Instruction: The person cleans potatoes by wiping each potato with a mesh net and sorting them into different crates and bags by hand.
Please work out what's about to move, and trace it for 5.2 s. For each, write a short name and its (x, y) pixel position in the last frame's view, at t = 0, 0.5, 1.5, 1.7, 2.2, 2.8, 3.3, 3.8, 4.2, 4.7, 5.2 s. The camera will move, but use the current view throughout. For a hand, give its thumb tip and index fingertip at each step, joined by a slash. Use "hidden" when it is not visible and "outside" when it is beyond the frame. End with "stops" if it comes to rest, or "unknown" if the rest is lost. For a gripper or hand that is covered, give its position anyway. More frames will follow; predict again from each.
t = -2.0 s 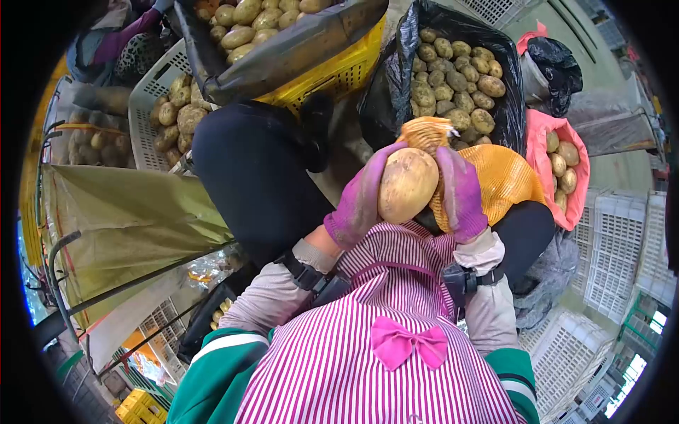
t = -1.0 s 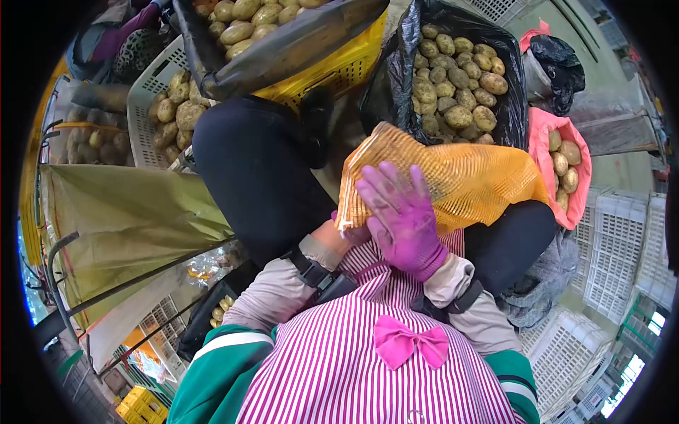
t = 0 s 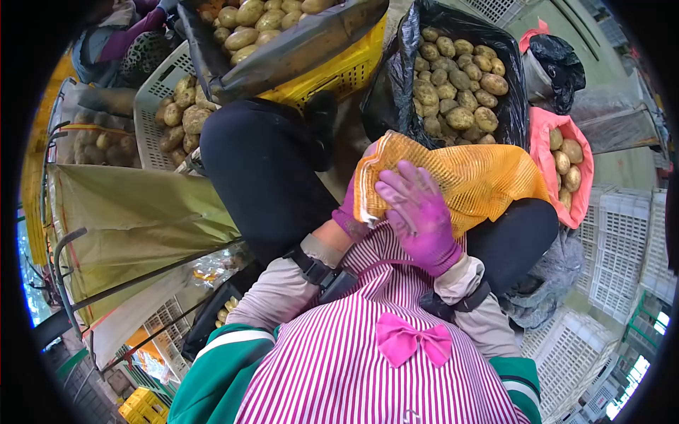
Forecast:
large oval potato: (420, 174) (423, 166) (578, 220) (591, 208) (567, 193) stops
round yellow potato: (459, 119) (459, 119) (459, 119) (459, 119) (459, 119) (459, 119) (459, 119) (450, 129) (421, 135) (350, 159) (376, 150)
orange mesh net: (456, 180) (484, 185) (491, 173) (481, 174) (472, 184) (472, 184) (472, 184) (472, 184) (472, 184) (487, 177) (443, 161)
left hand: (397, 178)/(394, 144) (420, 180)/(423, 149) (459, 175)/(461, 161) (443, 168)/(439, 157) (431, 172)/(424, 164) (428, 179)/(426, 174) (420, 180)/(418, 173) (414, 174)/(412, 165) (380, 139)/(410, 144) (322, 151)/(355, 141) (373, 172)/(380, 154)
right hand: (402, 196)/(396, 174) (417, 207)/(416, 210) (588, 225)/(589, 218) (586, 206)/(607, 213) (543, 206)/(553, 194) (568, 203)/(566, 203) (467, 120)/(470, 104) (449, 126)/(449, 119) (440, 150)/(428, 109) (416, 203)/(419, 199) (360, 198)/(361, 184)

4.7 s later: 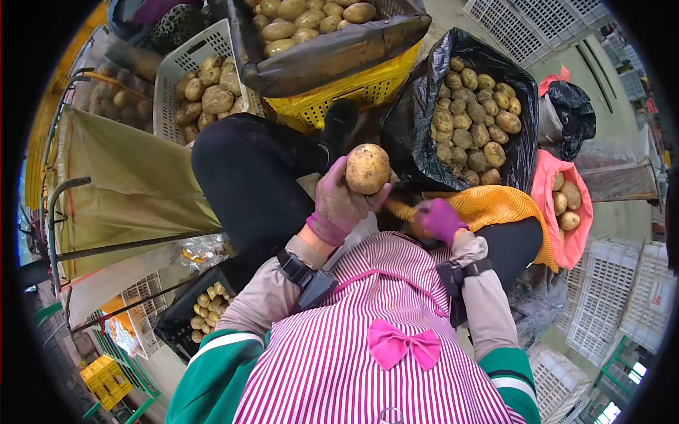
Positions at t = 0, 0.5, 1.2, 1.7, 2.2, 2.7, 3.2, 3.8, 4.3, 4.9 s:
round yellow potato: (367, 169) (393, 165) (401, 201) (401, 207) (397, 208) (378, 219) (359, 238) (371, 205) (377, 203) (384, 194)
orange mesh net: (488, 208) (454, 186) (475, 194) (467, 198) (450, 192) (459, 196) (484, 226) (434, 225) (436, 195) (455, 190)
left hand: (342, 155)/(374, 152) (387, 185)/(396, 169) (399, 200)/(400, 185) (407, 228)/(406, 186) (406, 217)/(406, 184) (364, 199)/(389, 203) (349, 242)/(354, 213) (381, 220)/(370, 190) (373, 191)/(375, 175) (369, 173)/(381, 163)
right hand: (417, 222)/(420, 219) (369, 207)/(372, 194) (431, 171)/(427, 170) (424, 172)/(418, 169) (406, 190)/(406, 175) (398, 194)/(397, 175) (387, 226)/(393, 187) (412, 228)/(413, 221) (397, 164)/(402, 154) (394, 159)/(404, 166)

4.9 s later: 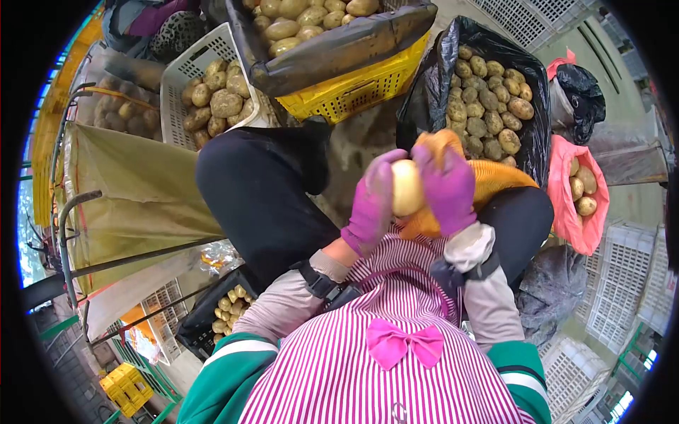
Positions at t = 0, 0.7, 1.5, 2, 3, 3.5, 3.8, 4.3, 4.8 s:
round yellow potato: (406, 188) (408, 198) (397, 180) (410, 186) (402, 189) (404, 203) (416, 218) hidden hidden
orange mesh net: (477, 180) (476, 174) (453, 178) (460, 185) (457, 178) (446, 191) (429, 185) (453, 208) (462, 203)
left hand: (390, 167)/(401, 156) (406, 178)/(416, 181) (373, 152)/(415, 164) (421, 204)/(419, 164) (389, 174)/(412, 178) (399, 185)/(414, 191) (420, 201)/(426, 195) (451, 76)/(442, 80) (463, 123)/(457, 119)
right hand: (414, 152)/(425, 158) (413, 162)/(418, 155) (448, 145)/(448, 148) (449, 170)/(451, 164) (430, 188)/(424, 177) (437, 192)/(432, 179) (428, 163)/(424, 156) (421, 191)/(427, 186) (404, 204)/(409, 204)

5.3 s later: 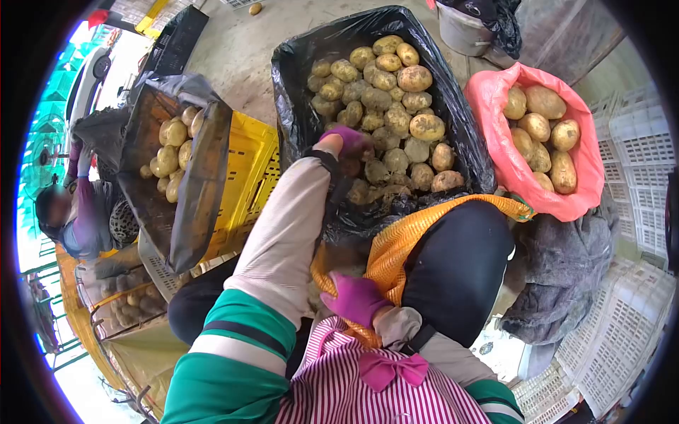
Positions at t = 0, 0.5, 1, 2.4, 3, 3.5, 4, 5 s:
long speckled potato: (351, 155) (228, 301) (267, 312) (312, 319) (321, 299) (285, 313) (274, 320) (264, 325)
orange mesh net: (390, 254) (355, 281) (311, 314) (373, 303) (329, 323) (320, 330) (315, 326) (282, 348)
left hand: (359, 156)/(355, 154) (204, 329)/(237, 262) (270, 317)/(262, 296) (295, 309)/(319, 291) (313, 292)/(319, 276) (271, 309)/(284, 285) (297, 320)/(256, 301) (245, 321)/(256, 305)
right hand: (321, 297)/(332, 280) (322, 282)/(325, 258) (284, 333)/(270, 318) (358, 254)/(368, 239) (305, 297)/(310, 286) (293, 295)/(294, 283) (291, 292)/(290, 277) (258, 342)/(248, 321)

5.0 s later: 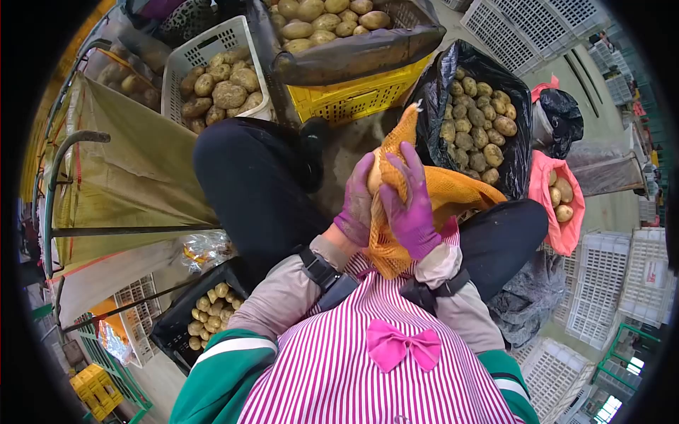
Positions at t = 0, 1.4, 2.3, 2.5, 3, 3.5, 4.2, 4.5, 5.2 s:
long speckled potato: (382, 173) (377, 169) (393, 184) (386, 165) (386, 178) (393, 176) (330, 48) (340, 25) (340, 25)
orange mesh net: (424, 193) (417, 213) (436, 202) (419, 213) (429, 196) (436, 196) (440, 217) (465, 224) (387, 149)
left hand: (359, 157)/(387, 151) (365, 135)/(395, 143) (409, 172)/(406, 144) (375, 128)/(410, 139) (405, 167)/(401, 143) (407, 173)/(399, 142) (390, 37)/(401, 37) (463, 171)/(461, 149) (323, 117)/(333, 100)
right hand: (394, 175)/(399, 152) (389, 193)/(394, 174) (416, 151)/(422, 132) (397, 206)/(397, 181) (396, 152)/(397, 137) (453, 147)/(454, 138) (485, 161)/(466, 154) (510, 173)/(492, 157) (419, 174)/(455, 151)

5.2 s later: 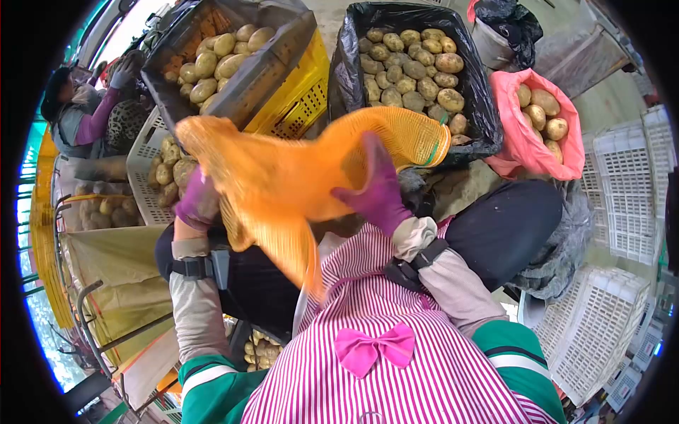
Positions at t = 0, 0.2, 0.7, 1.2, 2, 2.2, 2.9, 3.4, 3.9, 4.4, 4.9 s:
orange mesh net: (297, 175) (312, 188) (551, 145) (533, 144) (546, 133) (551, 143) (622, 280) (600, 345) (551, 342) (537, 322) (575, 250)
dirty brown mesh net: hidden hidden hidden (428, 168) (428, 168) (454, 179) (528, 181) (650, 202) (655, 270) hidden hidden
left hand: (231, 179)/(233, 156) (276, 185)/(280, 165) (328, 192)/(321, 175) (324, 174)/(318, 176) (417, 198)/(416, 195) (445, 177)/(445, 171) (484, 141)/(506, 119) unknown
right hand: (340, 181)/(366, 137) (319, 202)/(316, 181) (603, 147)/(596, 117) (576, 138)/(573, 115) (596, 127)/(593, 112) (606, 150)/(607, 136) unknown

